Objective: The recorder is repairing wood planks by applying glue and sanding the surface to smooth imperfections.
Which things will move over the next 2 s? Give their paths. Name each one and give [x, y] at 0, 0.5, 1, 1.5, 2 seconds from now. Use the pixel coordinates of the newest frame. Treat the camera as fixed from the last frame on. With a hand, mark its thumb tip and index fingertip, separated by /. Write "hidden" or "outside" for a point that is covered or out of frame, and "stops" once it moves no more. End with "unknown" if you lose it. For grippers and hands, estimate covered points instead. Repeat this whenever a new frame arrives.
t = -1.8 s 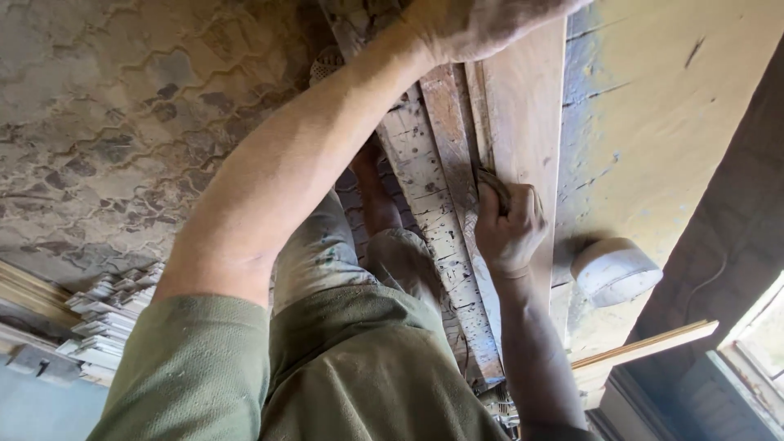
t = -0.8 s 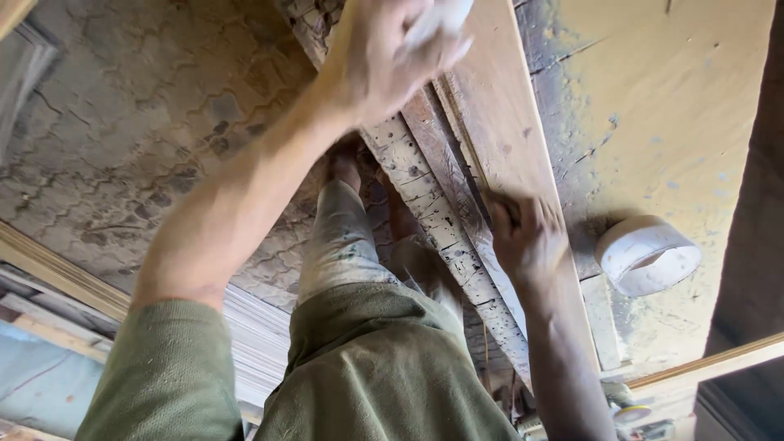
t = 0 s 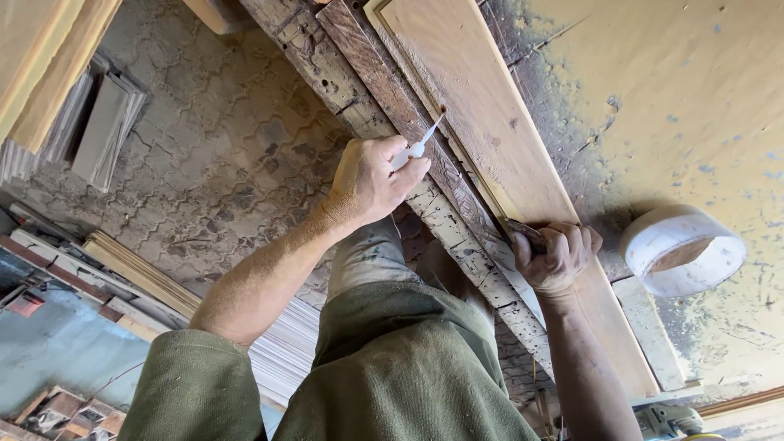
small white glue bottle with nozzle: [408, 154] [412, 161] [412, 161] [403, 147] [396, 130]
left hand: [426, 160]/[398, 177] [426, 162]/[402, 183] [426, 160]/[408, 182] [420, 146]/[399, 169] [408, 124]/[390, 147]

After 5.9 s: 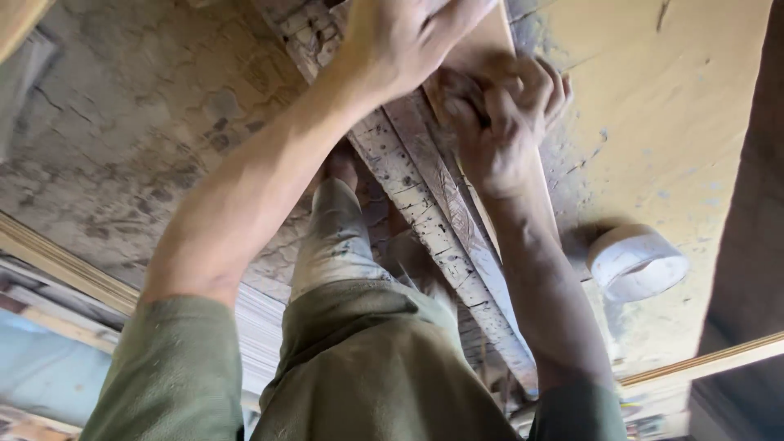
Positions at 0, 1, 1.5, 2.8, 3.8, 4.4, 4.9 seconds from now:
small white glue bottle with nozzle: hidden [448, 196] [478, 200] [399, 181] [461, 179] [475, 283] [476, 283]
round sandpaper disc: [463, 92] [518, 290] [519, 291] [513, 206] [563, 299] [551, 296] [557, 308]
left hand: outside/[458, 13] [456, 198]/[438, 208] [491, 204]/[472, 211] [418, 189]/[399, 189] [467, 191]/[450, 197] [481, 291]/[462, 290] [483, 293]/[468, 285]
right hand: [446, 99]/[482, 101] [524, 287]/[530, 303] [527, 288]/[531, 303] [505, 222]/[494, 202] [551, 299]/[568, 292] [537, 293]/[555, 290] [547, 306]/[557, 297]

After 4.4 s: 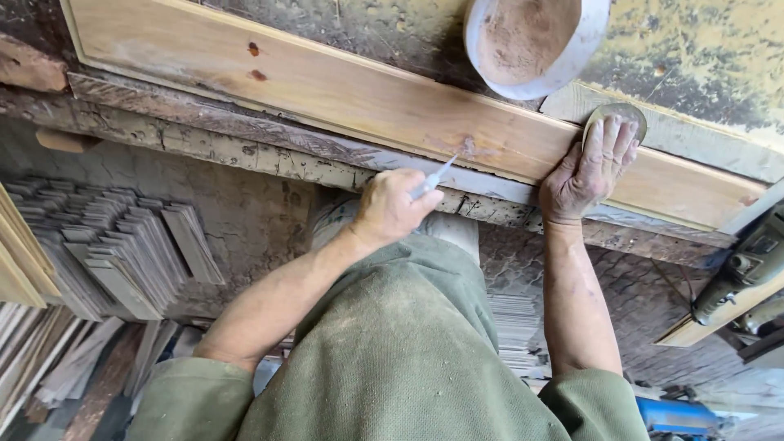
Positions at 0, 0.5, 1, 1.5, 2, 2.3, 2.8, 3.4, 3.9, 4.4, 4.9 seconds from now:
small white glue bottle with nozzle: [424, 187] [414, 187] [339, 192] [317, 192] [312, 185] [310, 197] [286, 205] [111, 173] [83, 160] [183, 172] [328, 205]
round sandpaper disc: [614, 129] [583, 143] [575, 191] [645, 150] [645, 150] [588, 132] [510, 176] [165, 38] [35, 7] [388, 151] [612, 196]
left hand: [434, 191]/[417, 203] [428, 192]/[412, 194] [357, 202]/[347, 181] [331, 204]/[323, 173] [335, 190]/[318, 169] [326, 200]/[315, 184] [306, 205]/[295, 191] [121, 178]/[113, 159] [96, 165]/[86, 144] [199, 171]/[191, 155] [341, 207]/[333, 189]
right hand: [574, 141]/[593, 118] [551, 152]/[544, 131] [564, 192]/[545, 173] [558, 9]/[553, 32] [532, 172]/[574, 145] [575, 140]/[580, 109] [482, 198]/[505, 159] [191, 62]/[161, 24] [84, 38]/outside [384, 157]/[376, 127] [585, 198]/[606, 172]

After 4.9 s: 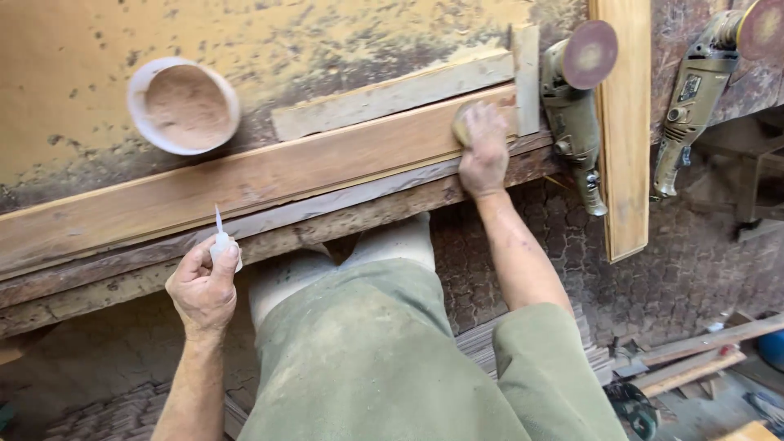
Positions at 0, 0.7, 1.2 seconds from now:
small white glue bottle with nozzle: [224, 251] [179, 170] [196, 132]
round sandpaper disc: [475, 124] [299, 227] [428, 54]
left hand: [235, 247]/[223, 238] [205, 169]/[167, 154] [226, 128]/[190, 122]
right hand: [473, 141]/[463, 111] [313, 233]/[283, 228] [455, 62]/[471, 54]

